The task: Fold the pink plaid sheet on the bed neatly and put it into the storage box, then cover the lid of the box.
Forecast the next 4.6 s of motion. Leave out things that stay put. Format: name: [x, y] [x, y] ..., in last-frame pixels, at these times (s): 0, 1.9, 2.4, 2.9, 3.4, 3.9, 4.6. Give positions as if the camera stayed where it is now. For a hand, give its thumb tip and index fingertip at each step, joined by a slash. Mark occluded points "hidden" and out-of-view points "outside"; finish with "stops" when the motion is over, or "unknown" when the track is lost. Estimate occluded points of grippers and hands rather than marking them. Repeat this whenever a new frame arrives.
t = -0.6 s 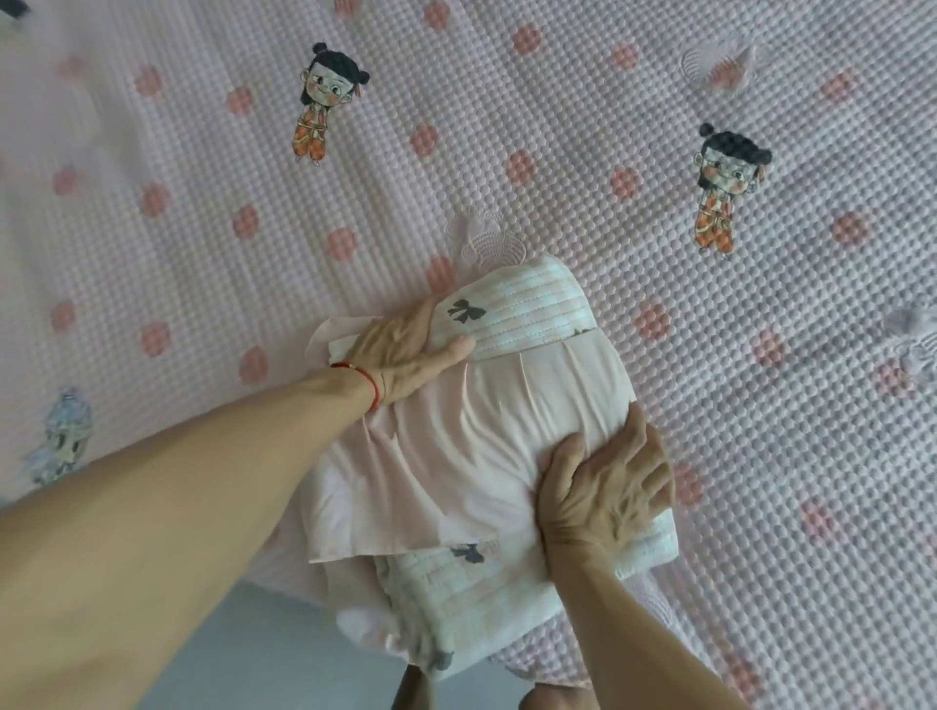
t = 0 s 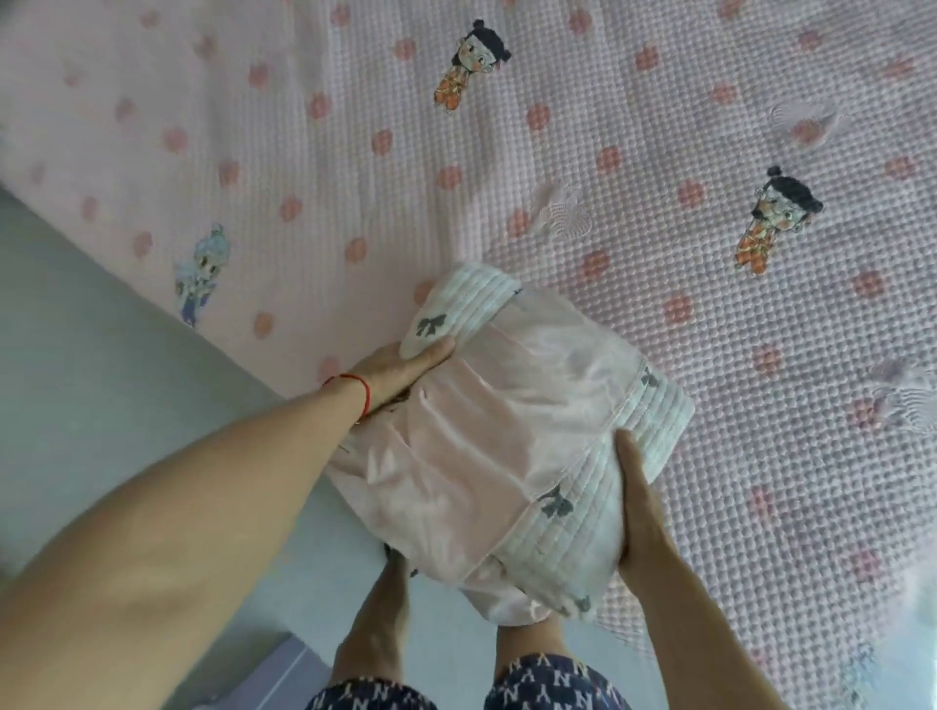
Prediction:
folded pink plaid sheet: [505, 439] outside outside outside outside outside outside
left hand: [453, 332]/[443, 354] outside unknown
right hand: [615, 430]/[595, 440] outside unknown

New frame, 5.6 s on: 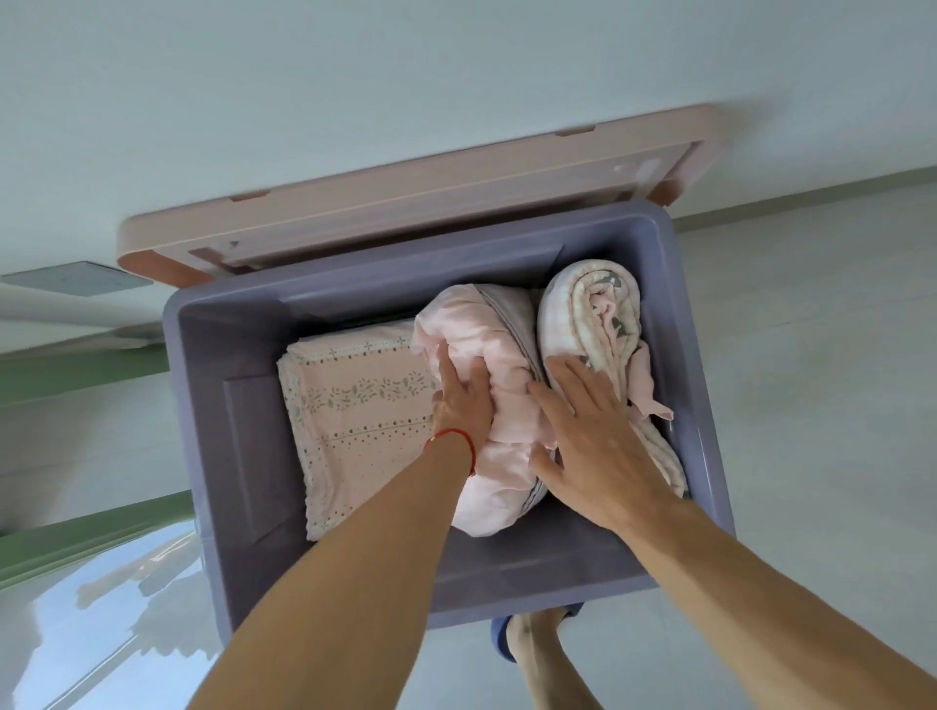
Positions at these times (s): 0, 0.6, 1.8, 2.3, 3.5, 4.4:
folded pink plaid sheet: [608, 373] [616, 404] [616, 404] hidden hidden hidden
pink storage box lid: [417, 198] [417, 198] [399, 127] [446, 445] [439, 435] [477, 422]
left hand: [479, 360]/[450, 340] [352, 381]/[328, 359] outside outside/[74, 660] [561, 504]/[573, 359] [356, 458]/[315, 397]
right hand: [536, 445]/[535, 388] [622, 274]/[625, 214] outside [862, 584]/[892, 504] [683, 347]/[705, 356] [421, 436]/[396, 347]

